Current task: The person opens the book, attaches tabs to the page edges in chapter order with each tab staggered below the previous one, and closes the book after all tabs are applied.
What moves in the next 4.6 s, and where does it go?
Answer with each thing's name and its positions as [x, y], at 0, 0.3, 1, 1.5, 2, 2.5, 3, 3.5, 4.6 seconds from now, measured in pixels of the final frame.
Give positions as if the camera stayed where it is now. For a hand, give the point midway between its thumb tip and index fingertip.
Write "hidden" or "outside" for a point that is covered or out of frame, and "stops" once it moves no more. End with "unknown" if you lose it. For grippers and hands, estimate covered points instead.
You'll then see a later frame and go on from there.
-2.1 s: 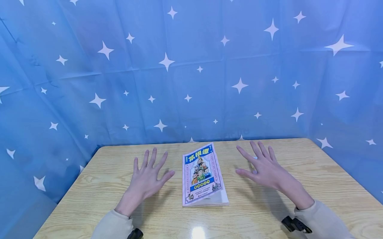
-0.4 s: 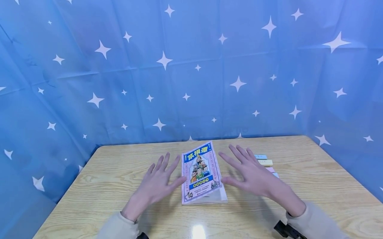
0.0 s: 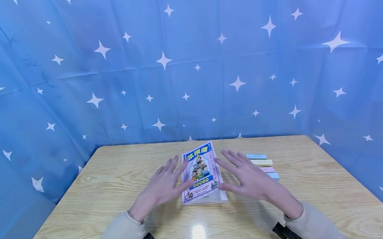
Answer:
left hand: [195, 170] [199, 177] [205, 190] [204, 191] [204, 192] [203, 196] [203, 192] [204, 188] [206, 189]
right hand: [221, 172] [220, 175] [220, 188] [221, 190] [221, 188] [221, 186] [223, 181] [225, 169] [223, 171]

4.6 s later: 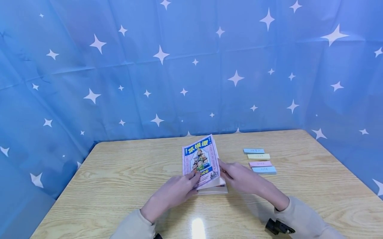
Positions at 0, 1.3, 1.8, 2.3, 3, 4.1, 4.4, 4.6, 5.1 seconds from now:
illustrated paperback book: [203, 165] [204, 163] [205, 162] [208, 163] [208, 165] [201, 164] [198, 163] [196, 164] [194, 166]
left hand: [204, 184] [204, 179] [209, 177] [212, 171] [206, 144] [187, 153] [184, 156] [182, 160] [186, 166]
right hand: [221, 166] [222, 157] [222, 155] [219, 150] [207, 151] [199, 166] [197, 171] [197, 174] [198, 177]

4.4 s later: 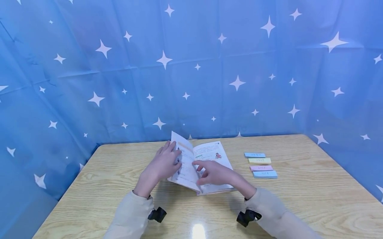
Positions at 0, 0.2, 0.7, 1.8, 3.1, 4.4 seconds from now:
left hand: [186, 159] [184, 162] [187, 169] unknown
right hand: [198, 173] [198, 176] [199, 180] [199, 175] [197, 146] [197, 157]

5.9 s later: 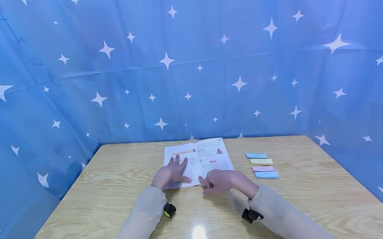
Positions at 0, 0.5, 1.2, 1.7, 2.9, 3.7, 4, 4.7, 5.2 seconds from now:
right hand: [206, 190] [207, 192] [206, 187] [208, 183] [237, 149] [253, 147] [257, 150] [260, 155] [260, 155]

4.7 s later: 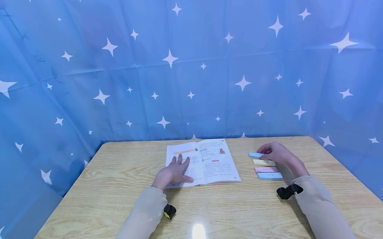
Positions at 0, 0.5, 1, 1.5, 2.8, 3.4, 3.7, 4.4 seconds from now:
light blue sticky tab pad: [259, 155] [259, 155] [258, 153] [256, 145] [226, 151] [222, 156] stops
right hand: [263, 156] [264, 156] [263, 153] [261, 147] [232, 153] [229, 158] stops

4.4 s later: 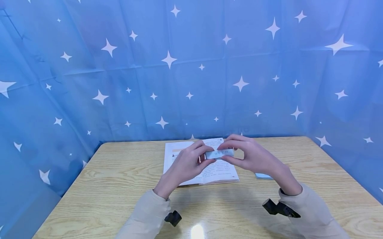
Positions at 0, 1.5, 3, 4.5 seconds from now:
light blue sticky tab pad: [218, 155] [187, 141] [150, 142] [144, 155]
left hand: [219, 158] [187, 140] [150, 142] [142, 156]

